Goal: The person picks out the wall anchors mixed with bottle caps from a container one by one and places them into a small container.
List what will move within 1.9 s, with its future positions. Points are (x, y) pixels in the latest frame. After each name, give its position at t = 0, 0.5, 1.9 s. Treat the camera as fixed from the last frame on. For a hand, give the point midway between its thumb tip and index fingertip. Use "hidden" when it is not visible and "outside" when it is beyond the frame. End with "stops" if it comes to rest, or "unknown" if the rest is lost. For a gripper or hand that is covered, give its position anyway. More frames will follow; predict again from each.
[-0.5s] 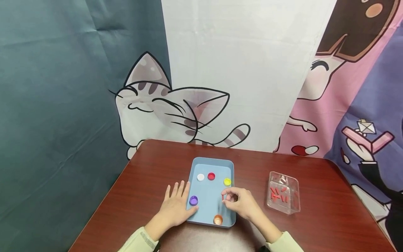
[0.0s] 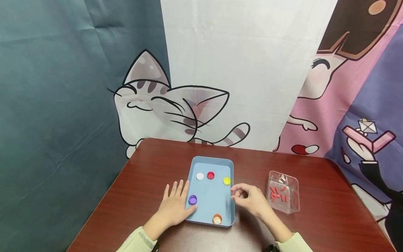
red plastic wall anchor: (232, 193) (241, 193) (276, 186)
right hand: (232, 197) (242, 195) (277, 189)

